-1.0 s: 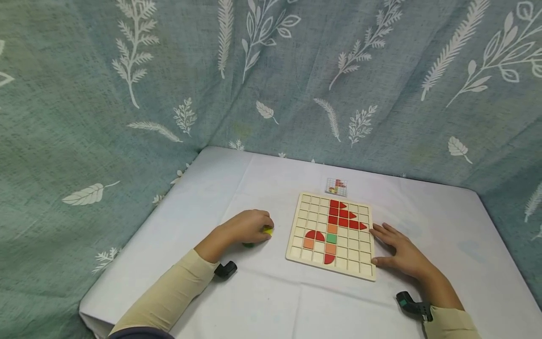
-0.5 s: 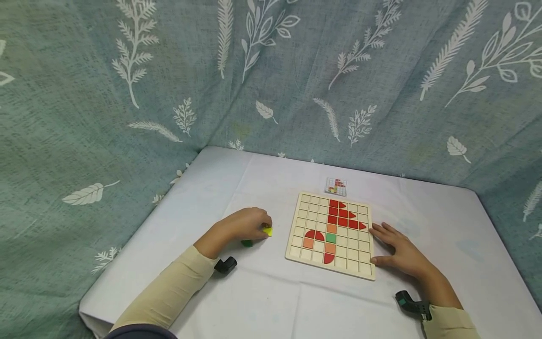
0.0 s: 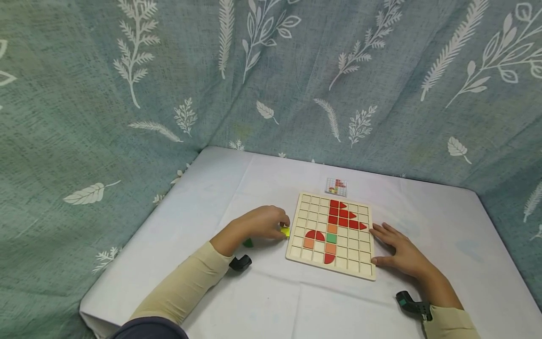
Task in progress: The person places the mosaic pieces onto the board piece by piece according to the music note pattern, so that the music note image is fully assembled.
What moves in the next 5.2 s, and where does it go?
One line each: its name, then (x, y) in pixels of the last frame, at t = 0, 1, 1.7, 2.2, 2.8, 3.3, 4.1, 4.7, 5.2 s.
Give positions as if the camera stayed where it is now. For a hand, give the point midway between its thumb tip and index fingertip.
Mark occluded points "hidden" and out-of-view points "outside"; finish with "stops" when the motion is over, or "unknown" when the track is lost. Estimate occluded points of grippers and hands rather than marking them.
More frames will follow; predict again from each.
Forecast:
yellow square mosaic tile: (285, 232) (290, 227) (288, 230) (310, 240) (321, 245) stops
left hand: (275, 232) (279, 230) (277, 230) (299, 242) (309, 247) (309, 246) (310, 247) (287, 237) (260, 234)

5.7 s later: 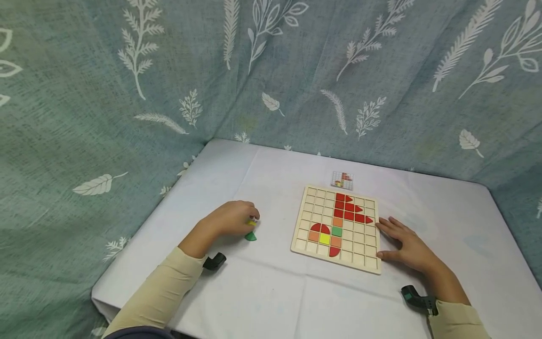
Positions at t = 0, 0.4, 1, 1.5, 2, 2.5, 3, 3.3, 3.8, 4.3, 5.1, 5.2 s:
yellow square mosaic tile: (252, 222) (253, 224) (278, 225) (302, 235) (318, 247) (324, 248) stops
left hand: (245, 224) (246, 227) (269, 226) (293, 238) (306, 249) (310, 252) (314, 253) (313, 252) (299, 246) (261, 234) (243, 238) (246, 237)

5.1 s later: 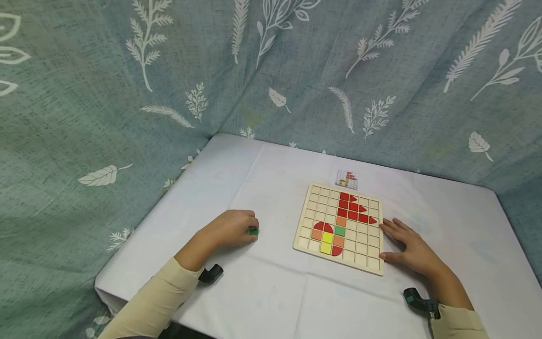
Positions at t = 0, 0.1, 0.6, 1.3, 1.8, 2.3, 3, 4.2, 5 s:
green quarter-circle mosaic tile: (253, 232) (257, 232) (263, 232) (272, 230) (279, 232) (293, 232) (312, 244) (318, 245) (319, 246)
left hand: (246, 235) (250, 234) (252, 233) (265, 235) (270, 233) (282, 234) (300, 243) (304, 243) (308, 244)

